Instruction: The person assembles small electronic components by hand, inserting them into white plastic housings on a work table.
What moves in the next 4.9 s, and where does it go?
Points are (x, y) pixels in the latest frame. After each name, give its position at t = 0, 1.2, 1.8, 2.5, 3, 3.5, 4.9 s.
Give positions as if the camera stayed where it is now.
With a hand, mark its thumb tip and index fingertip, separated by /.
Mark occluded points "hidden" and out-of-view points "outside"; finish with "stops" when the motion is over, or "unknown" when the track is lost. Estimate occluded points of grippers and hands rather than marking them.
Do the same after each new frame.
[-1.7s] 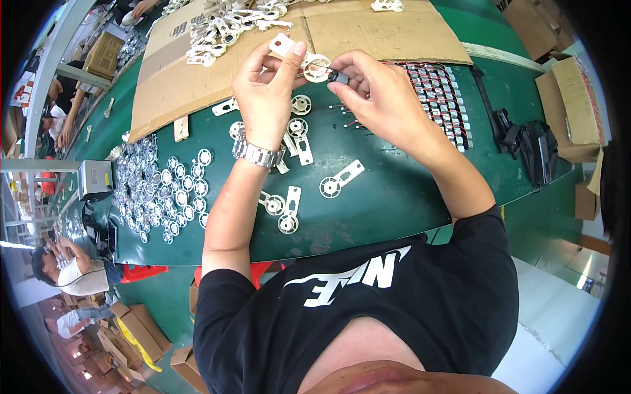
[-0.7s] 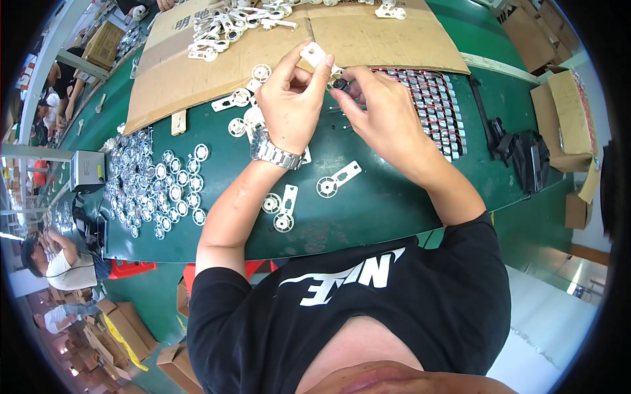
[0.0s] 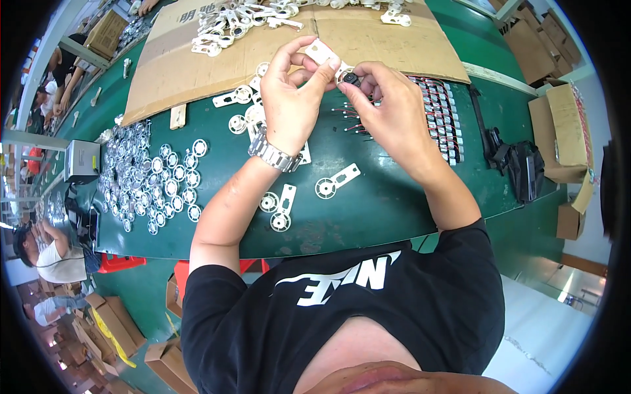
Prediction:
white plastic housing: (331, 63) (333, 63) (340, 67) (333, 65) (336, 65) hidden (264, 39)
small motor with wires: (350, 80) (351, 77) (356, 83) (351, 76) (353, 77) hidden (274, 36)
white plastic housing: hidden hidden hidden hidden hidden (288, 104) (316, 84)
left hand: (335, 66)/(313, 40) (336, 67)/(312, 44) (341, 69)/(314, 44) (329, 63)/(305, 46) (336, 64)/(310, 46) (271, 57)/(267, 46) (309, 96)/(307, 77)
right hand: (346, 90)/(359, 77) (351, 86)/(361, 70) (348, 87)/(336, 70) (343, 79)/(341, 70) (350, 70)/(335, 68) (371, 60)/(360, 51) (418, 174)/(419, 159)

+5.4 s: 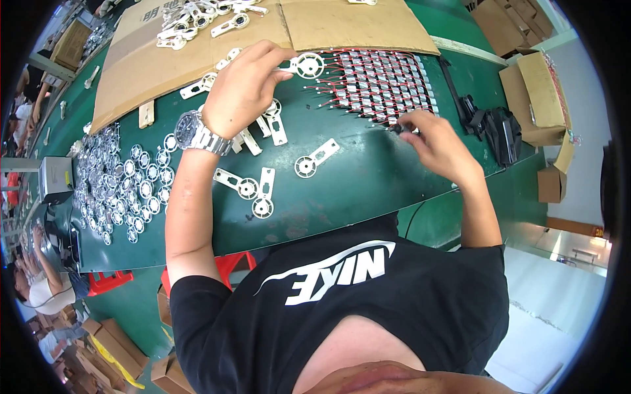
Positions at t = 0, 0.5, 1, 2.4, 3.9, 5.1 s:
white plastic housing: (298, 67) (304, 67) (299, 62) (301, 74) (316, 79) (287, 27)
small motor with wires: (402, 128) (354, 81) (356, 77) (322, 70) (328, 79) (303, 25)
left hand: (286, 74)/(292, 56) (291, 75)/(299, 56) (286, 73)/(293, 53) (289, 83)/(296, 65) (292, 88)/(313, 65) (296, 122)/(283, 112)
right hand: (405, 134)/(403, 122) (358, 88)/(353, 72) (358, 86)/(355, 72) (323, 80)/(321, 64) (318, 81)/(308, 73) (297, 21)/(297, 30)

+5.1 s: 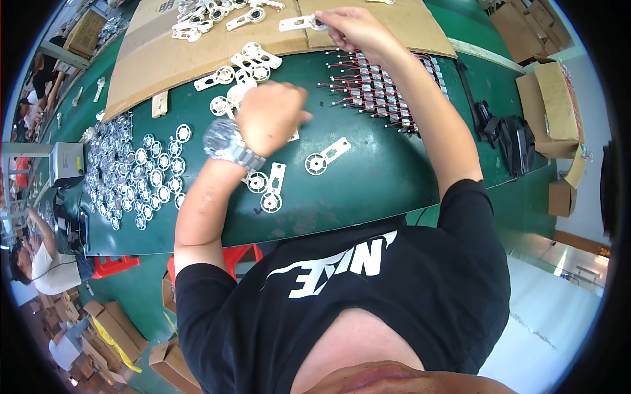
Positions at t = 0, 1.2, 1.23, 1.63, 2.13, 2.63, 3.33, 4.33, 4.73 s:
white plastic housing: (327, 157) (315, 90) (316, 90) (313, 85) (313, 72) (320, 64) (315, 60) (321, 62) (322, 61)
small motor with wires: hidden (415, 127) (414, 128) (409, 124) (427, 103) (374, 92) (365, 88) (356, 65) (341, 74)
left hand: (308, 119)/(296, 108) (323, 79)/(312, 75) (322, 79)/(312, 75) (319, 72)/(308, 69) (310, 58)/(307, 58) (308, 55)/(319, 41) (304, 54)/(314, 35) (309, 55)/(319, 39) (311, 56)/(320, 41)
right hand: (313, 18)/(313, 27) (413, 140)/(412, 123) (414, 141)/(413, 124) (407, 133)/(409, 120) (423, 109)/(427, 95) (376, 96)/(377, 78) (359, 91)/(366, 78) (357, 64)/(358, 57) (343, 84)/(341, 65)

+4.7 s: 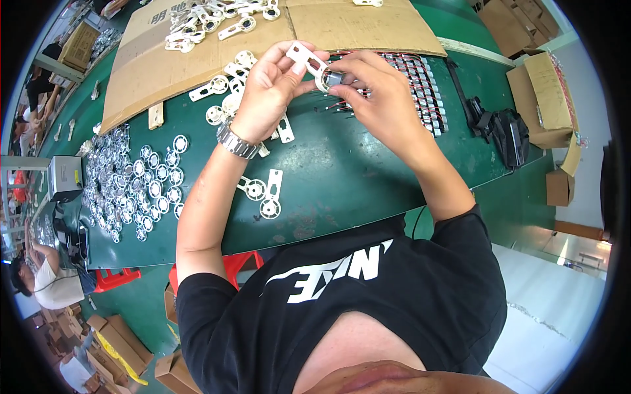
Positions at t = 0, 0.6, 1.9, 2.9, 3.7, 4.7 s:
white plastic housing: (314, 66) (314, 67) (315, 67) (298, 63) (292, 57) hidden
small motor with wires: (333, 79) (341, 78) (332, 74) (317, 68) (314, 63) hidden
white plastic housing: hidden hidden hidden (290, 115) (290, 115) (299, 124)
left hand: (303, 62)/(311, 47) (306, 66)/(309, 51) (309, 69)/(314, 50) (294, 63)/(291, 46) (281, 57)/(280, 39) (270, 139)/(297, 124)
right hand: (335, 88)/(333, 69) (339, 86)/(345, 73) (330, 79)/(335, 69) (307, 68)/(295, 58) (312, 58)/(295, 61) (383, 21)/(370, 20)

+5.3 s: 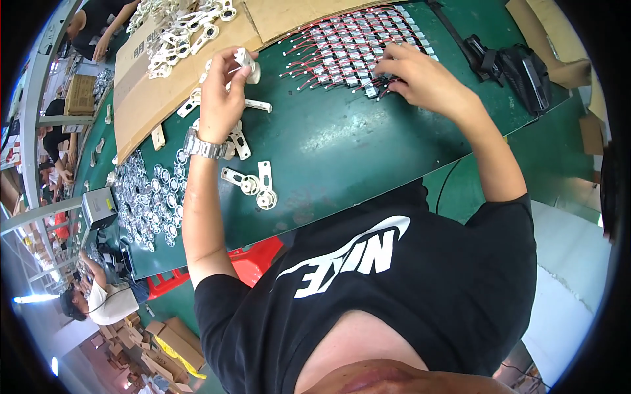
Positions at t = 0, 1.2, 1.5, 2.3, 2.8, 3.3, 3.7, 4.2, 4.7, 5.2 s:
white plastic housing: (246, 65) (199, 45) (203, 42) (231, 47) (212, 47) (211, 46) (235, 42) (224, 48) (208, 49) (203, 49)
small motor with wires: (383, 82) (260, 36) (252, 44) (283, 32) (278, 26) (275, 27) (277, 33) (268, 40) (258, 45) (253, 43)
left hand: (248, 66)/(244, 51) (193, 45)/(196, 26) (206, 42)/(204, 26) (259, 39)/(244, 25) (243, 39)/(225, 25) (243, 40)/(224, 24) (252, 45)/(237, 25) (245, 50)/(232, 30) (220, 53)/(213, 31) (217, 51)/(211, 32)
right hand: (395, 83)/(382, 71) (258, 40)/(258, 33) (248, 49)/(255, 35) (285, 35)/(281, 27) (283, 29)/(275, 19) (276, 29)/(274, 17) (281, 32)/(268, 25) (266, 42)/(257, 37) (252, 54)/(246, 42) (251, 37)/(243, 42)

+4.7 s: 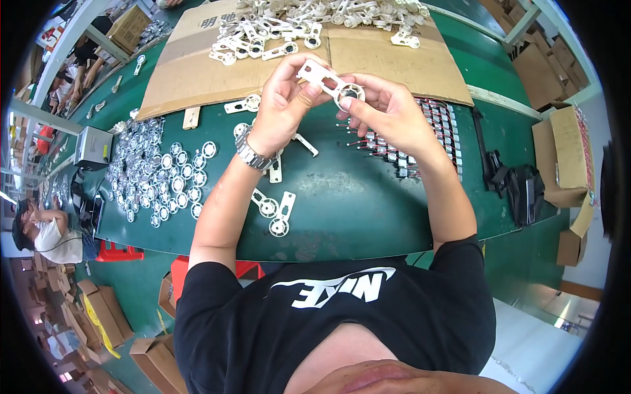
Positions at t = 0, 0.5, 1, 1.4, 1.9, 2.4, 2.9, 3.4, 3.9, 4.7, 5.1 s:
white plastic housing: (331, 84) (329, 82) (345, 59) hidden hidden hidden hidden hidden hidden hidden hidden
small motor with wires: (349, 97) (348, 93) (365, 66) hidden hidden hidden hidden hidden hidden hidden hidden
white plastic housing: (304, 143) (304, 143) (304, 143) (310, 134) (312, 103) (316, 90) (310, 80) (298, 72) (301, 74) (311, 79) (311, 77)
small motor with wires: hidden hidden hidden hidden (407, 172) (416, 157) (358, 82) (342, 93) (344, 103) (334, 89) (352, 88)
left hand: (318, 85)/(319, 60) (317, 82)/(319, 60) (311, 113)/(313, 84) (311, 134)/(311, 126) (315, 90)/(305, 94) (313, 78)/(320, 67) (296, 59)/(296, 65) (286, 53)/(283, 69) (287, 53)/(282, 65) (302, 60)/(295, 70) (330, 67)/(320, 78)
right hand: (343, 102)/(335, 85) (350, 88)/(334, 84) (364, 62)/(358, 65) (370, 43)/(367, 36) (410, 180)/(408, 168) (417, 166)/(421, 153) (360, 94)/(360, 72) (343, 104)/(347, 89) (344, 110)/(347, 101) (339, 95)/(339, 91) (351, 99)/(353, 78)

